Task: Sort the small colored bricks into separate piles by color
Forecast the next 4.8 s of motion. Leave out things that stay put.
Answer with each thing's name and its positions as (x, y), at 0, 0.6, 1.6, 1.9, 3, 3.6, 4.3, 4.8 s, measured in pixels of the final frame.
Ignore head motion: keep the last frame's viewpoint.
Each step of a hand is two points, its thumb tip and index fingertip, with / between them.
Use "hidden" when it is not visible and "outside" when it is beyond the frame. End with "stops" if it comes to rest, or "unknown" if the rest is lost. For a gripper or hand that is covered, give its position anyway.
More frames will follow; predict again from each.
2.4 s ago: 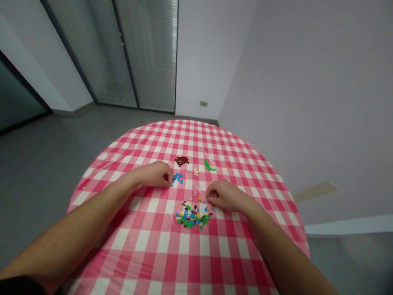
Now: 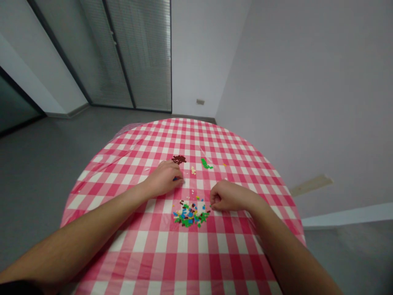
small blue brick: (211, 206) (209, 198) (201, 195) (201, 198) (196, 181) (181, 183) hidden hidden
small blue brick: hidden hidden hidden hidden hidden (203, 206) (201, 198) (191, 186)
left hand: (184, 180)/(182, 184) (196, 193)/(196, 193) (192, 195)/(199, 197) (189, 190)/(194, 193) (191, 186)/(192, 188) (181, 183)/(181, 187) (180, 180)/(183, 182) (182, 180)/(186, 183)
right hand: (218, 205)/(216, 209) (215, 197)/(210, 200) (205, 195)/(202, 198) (205, 201)/(202, 204) (199, 182)/(195, 184) (208, 208)/(204, 208) (205, 199)/(204, 202) (195, 187)/(189, 187)

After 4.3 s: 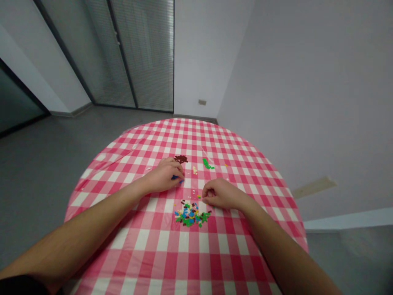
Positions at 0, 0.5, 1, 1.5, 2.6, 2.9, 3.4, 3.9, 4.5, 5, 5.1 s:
small blue brick: (202, 198) (192, 186) (190, 184) (185, 180) (187, 178) (187, 178) hidden hidden hidden hidden hidden
small blue brick: hidden hidden hidden (191, 216) (195, 213) (193, 212) (193, 182) (188, 179) (188, 179) hidden hidden
left hand: (182, 180)/(184, 182) (184, 180)/(187, 183) (184, 184)/(191, 187) (180, 179)/(186, 181) (182, 178)/(185, 180) (180, 174)/(185, 177) (193, 185)/(195, 184) (188, 179)/(189, 179) (188, 179)/(190, 179) (186, 177)/(187, 178) (188, 176)/(189, 177)
right hand: (206, 200)/(205, 202) (196, 187)/(190, 187) (201, 188)/(192, 186) (193, 217)/(190, 216) (201, 212)/(195, 217) (199, 213)/(196, 214) (192, 184)/(199, 183) (194, 182)/(199, 182) (201, 179)/(202, 180) (203, 193)/(199, 196) (202, 196)/(198, 199)

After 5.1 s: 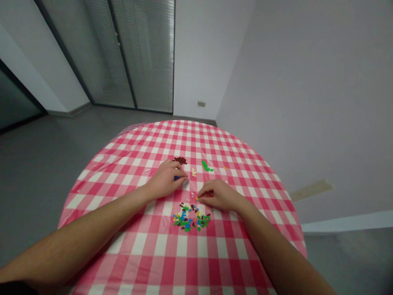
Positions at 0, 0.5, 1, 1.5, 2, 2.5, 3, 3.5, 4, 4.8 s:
small yellow brick: (198, 199) (197, 196) (195, 193) (202, 182) (214, 171) (213, 173) (212, 173) (210, 173) hidden hidden
small orange brick: hidden hidden hidden (198, 199) (198, 199) (198, 199) (198, 199) (198, 199) (199, 197) (227, 167)
left hand: (187, 178)/(188, 179) (191, 184)/(192, 186) (190, 194)/(194, 196) (190, 196)/(192, 199) (189, 196)/(192, 200) (188, 196)/(193, 199) (188, 196)/(193, 199) (187, 195)/(193, 199) stops
right hand: (201, 198)/(197, 202) (199, 197)/(195, 201) (199, 194)/(196, 197) (205, 184)/(202, 183) (216, 173)/(212, 171) (214, 173)/(213, 176) (214, 174)/(212, 176) (211, 174)/(209, 175) (202, 193)/(198, 195) (231, 168)/(227, 166)

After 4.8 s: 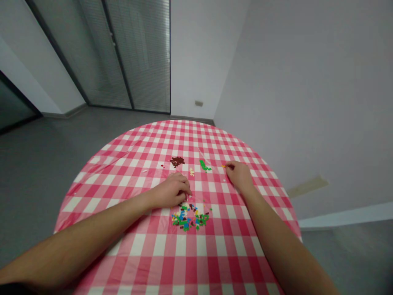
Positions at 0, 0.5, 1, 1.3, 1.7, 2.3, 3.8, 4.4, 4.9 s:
small pink brick: hidden (190, 197) (186, 188) (191, 194) (185, 180) (188, 176) (190, 180) (192, 182) (219, 169)
left hand: (183, 194)/(190, 198) (182, 192)/(190, 196) (180, 187)/(187, 190) (189, 196)/(192, 199) (185, 179)/(186, 182) (186, 177)/(189, 175) (189, 184)/(190, 177) (188, 185)/(189, 180) (188, 185)/(188, 182)
right hand: (229, 167)/(225, 165) (226, 166)/(224, 161) (221, 168)/(218, 165) (216, 168)/(212, 165) (198, 186)/(195, 187) (196, 183)/(193, 182) (192, 184)/(189, 180) (192, 185)/(188, 182) (220, 170)/(218, 172)

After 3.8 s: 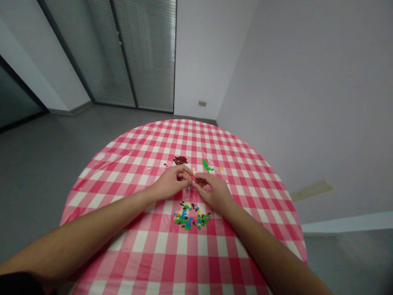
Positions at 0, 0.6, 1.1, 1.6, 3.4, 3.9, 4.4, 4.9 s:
small pink brick: (193, 179) (194, 182) (222, 170) (229, 176) (232, 183) stops
small brown brick: (183, 202) (183, 202) (183, 202) (183, 202) (183, 202) (183, 203) (183, 203) (176, 165)
left hand: (192, 183)/(192, 177) (191, 185)/(192, 180) (191, 185)/(191, 181) (191, 186)/(191, 183) (175, 198)/(178, 202) unknown
right hand: (194, 183)/(192, 179) (195, 185)/(191, 182) (223, 171)/(221, 173) (231, 175)/(231, 181) (234, 182)/(233, 185) (233, 182)/(230, 182) (232, 178)/(230, 179) (217, 174)/(214, 175)

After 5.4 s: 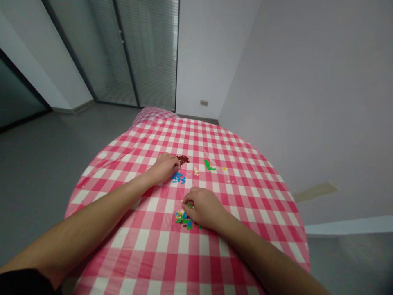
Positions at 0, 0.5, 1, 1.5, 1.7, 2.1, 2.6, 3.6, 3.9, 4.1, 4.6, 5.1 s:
small brown brick: (184, 205) (193, 183) (193, 181) (177, 164) (178, 165) (178, 166) hidden hidden hidden hidden hidden hidden
small cream brick: hidden hidden hidden (190, 198) (190, 198) (189, 195) (197, 185) (198, 182) (198, 178) (198, 174) stops
small pale pink brick: hidden hidden hidden hidden hidden hidden (187, 199) (186, 200) (186, 200) (186, 199) (187, 192) (190, 179)
left hand: (179, 165)/(177, 171) (185, 167)/(182, 168) (193, 183)/(194, 184) (177, 164)/(175, 167) (176, 165)/(176, 168) (176, 166)/(178, 168) (182, 179)/(184, 182) (181, 201)/(179, 206) (182, 200)/(179, 206) (182, 200)/(180, 204) (181, 191)/(183, 195) (191, 180)/(189, 177)
right hand: (186, 206)/(184, 207) (193, 185)/(192, 187) (193, 183)/(199, 181) (193, 197)/(190, 201) (194, 197)/(190, 201) (193, 195)/(189, 199) (197, 184)/(196, 189) (200, 182)/(198, 186) (200, 180)/(199, 183) (200, 174)/(201, 176) (199, 176)/(198, 176) (192, 183)/(187, 182)

